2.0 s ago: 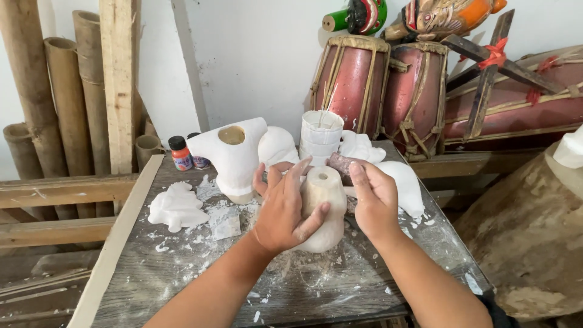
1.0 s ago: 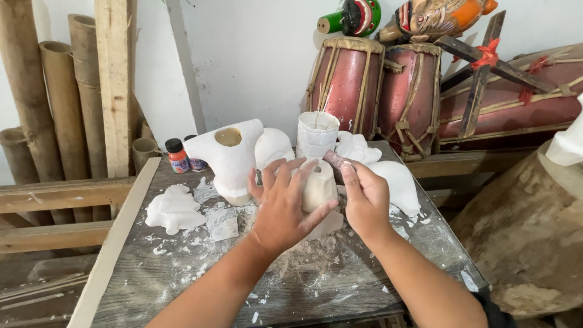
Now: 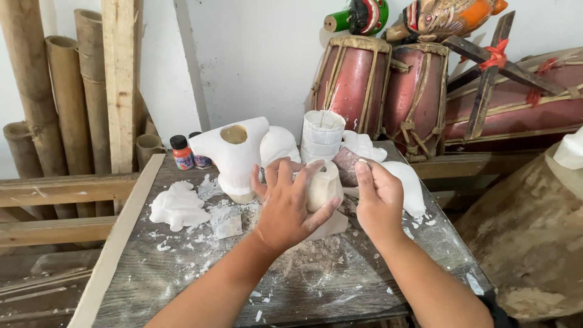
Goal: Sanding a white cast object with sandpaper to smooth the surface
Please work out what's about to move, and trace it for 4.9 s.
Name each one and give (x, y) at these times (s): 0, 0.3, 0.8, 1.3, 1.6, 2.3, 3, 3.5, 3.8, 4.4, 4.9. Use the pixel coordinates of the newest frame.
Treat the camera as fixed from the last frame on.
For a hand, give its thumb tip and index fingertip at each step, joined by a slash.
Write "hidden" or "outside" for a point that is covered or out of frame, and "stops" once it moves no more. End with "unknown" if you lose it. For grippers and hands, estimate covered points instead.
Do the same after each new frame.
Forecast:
reddish sandpaper sheet: (347, 166) (344, 166) (340, 168) (341, 168) (338, 168) (342, 169) (334, 167) (338, 167) (340, 167) (335, 167) (340, 163)
left hand: (340, 206)/(322, 164) (340, 207)/(321, 165) (345, 214)/(322, 163) (345, 219)/(323, 170) (343, 214)/(320, 168) (343, 214)/(318, 165) (344, 215)/(320, 165) (342, 214)/(319, 165) (343, 214)/(320, 164) (341, 216)/(320, 167) (330, 212)/(304, 167)
right hand: (360, 156)/(338, 170) (342, 160)/(329, 169) (345, 166)/(333, 175) (349, 162)/(331, 167) (348, 167)/(333, 170) (356, 167)/(341, 190) (344, 167)/(332, 183) (350, 164)/(331, 164) (350, 164)/(330, 166) (342, 165)/(329, 173) (349, 164)/(330, 158)

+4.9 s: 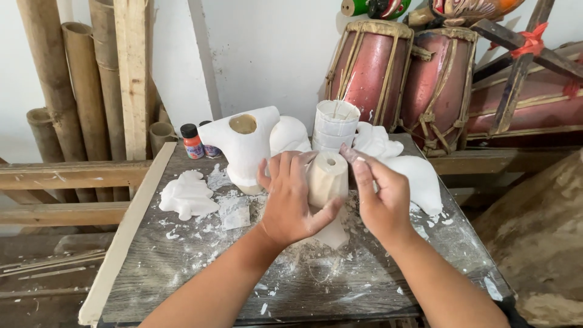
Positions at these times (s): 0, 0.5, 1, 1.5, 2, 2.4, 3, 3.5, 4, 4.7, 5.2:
cream tapered workpiece with a hole: (328, 194) (325, 196) (324, 197) (331, 198) (331, 199) (330, 198) (329, 204) stops
reddish sandpaper sheet: (351, 156) (347, 165) (349, 162) (351, 156) (349, 158) (350, 153) (373, 154) stops
left hand: (340, 206)/(313, 159) (340, 204)/(312, 164) (335, 204)/(317, 163) (353, 207)/(323, 164) (350, 203)/(323, 159) (345, 203)/(323, 158) (346, 205)/(319, 158) (321, 179)/(318, 155) (345, 198)/(323, 157) (349, 209)/(326, 159) (326, 185)/(322, 156)
right hand: (361, 156)/(341, 150) (343, 161)/(331, 160) (359, 160)/(343, 154) (361, 157)/(346, 151) (356, 157)/(340, 156) (358, 149)/(345, 149) (400, 134)/(389, 133) stops

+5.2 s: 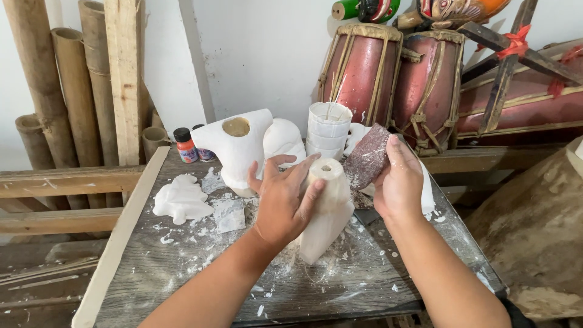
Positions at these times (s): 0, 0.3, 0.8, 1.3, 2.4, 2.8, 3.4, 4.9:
reddish sandpaper sheet: (368, 157) (369, 156) (370, 156) (369, 157) (358, 155) (334, 169) (337, 173) (345, 169)
left hand: (320, 187)/(316, 158) (310, 181)/(317, 158) (345, 212)/(320, 159) (327, 190)/(318, 157) (351, 218)/(324, 164) (348, 217)/(324, 168) (353, 222)/(330, 174) (355, 223)/(330, 173)
right hand: (393, 137)/(384, 134) (391, 136)/(383, 132) (388, 135)/(379, 131) (390, 135)/(382, 130) (353, 157)/(350, 153) (338, 184)/(325, 184) (338, 189)/(330, 189) (361, 170)/(353, 184)

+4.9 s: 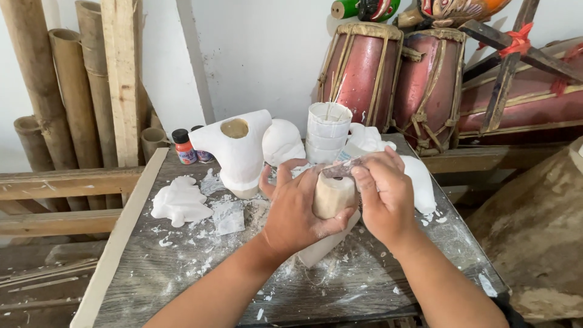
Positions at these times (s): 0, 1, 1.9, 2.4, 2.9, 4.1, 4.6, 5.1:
reddish sandpaper sheet: (344, 168) (338, 170) (350, 168) (339, 169) (345, 163) (344, 167) (333, 172) (338, 167)
right hand: (361, 168)/(353, 183) (336, 188)/(330, 192) (359, 170)/(347, 179) (340, 191)/(331, 194) (351, 170)/(348, 171) (348, 174)/(341, 187) (334, 194)/(323, 200) (345, 177)/(335, 185)

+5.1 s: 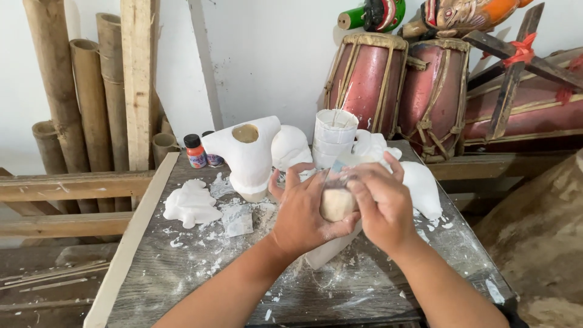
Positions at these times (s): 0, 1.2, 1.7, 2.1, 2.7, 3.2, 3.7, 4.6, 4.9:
right hand: (353, 181)/(342, 188) (351, 188)/(343, 192) (356, 182)/(345, 185) (355, 186)/(343, 190) (367, 173)/(362, 179) (351, 191)/(339, 194) (365, 168)/(359, 177) (352, 184)/(342, 182) (350, 180)/(339, 181)

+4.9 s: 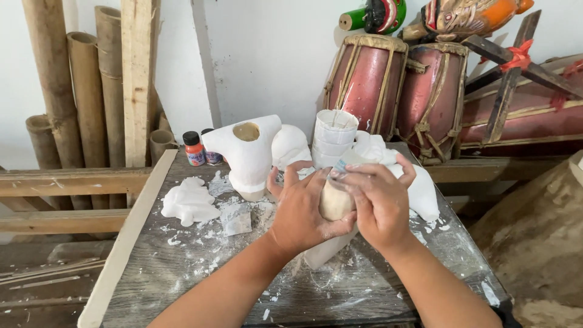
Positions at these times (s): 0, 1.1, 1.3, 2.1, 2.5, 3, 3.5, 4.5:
right hand: (349, 181)/(339, 182) (348, 193)/(334, 191) (359, 173)/(351, 176) (354, 181)/(344, 181) (351, 187)/(336, 188) (361, 169)/(354, 172) (349, 187)/(339, 186) (365, 171)/(359, 175)

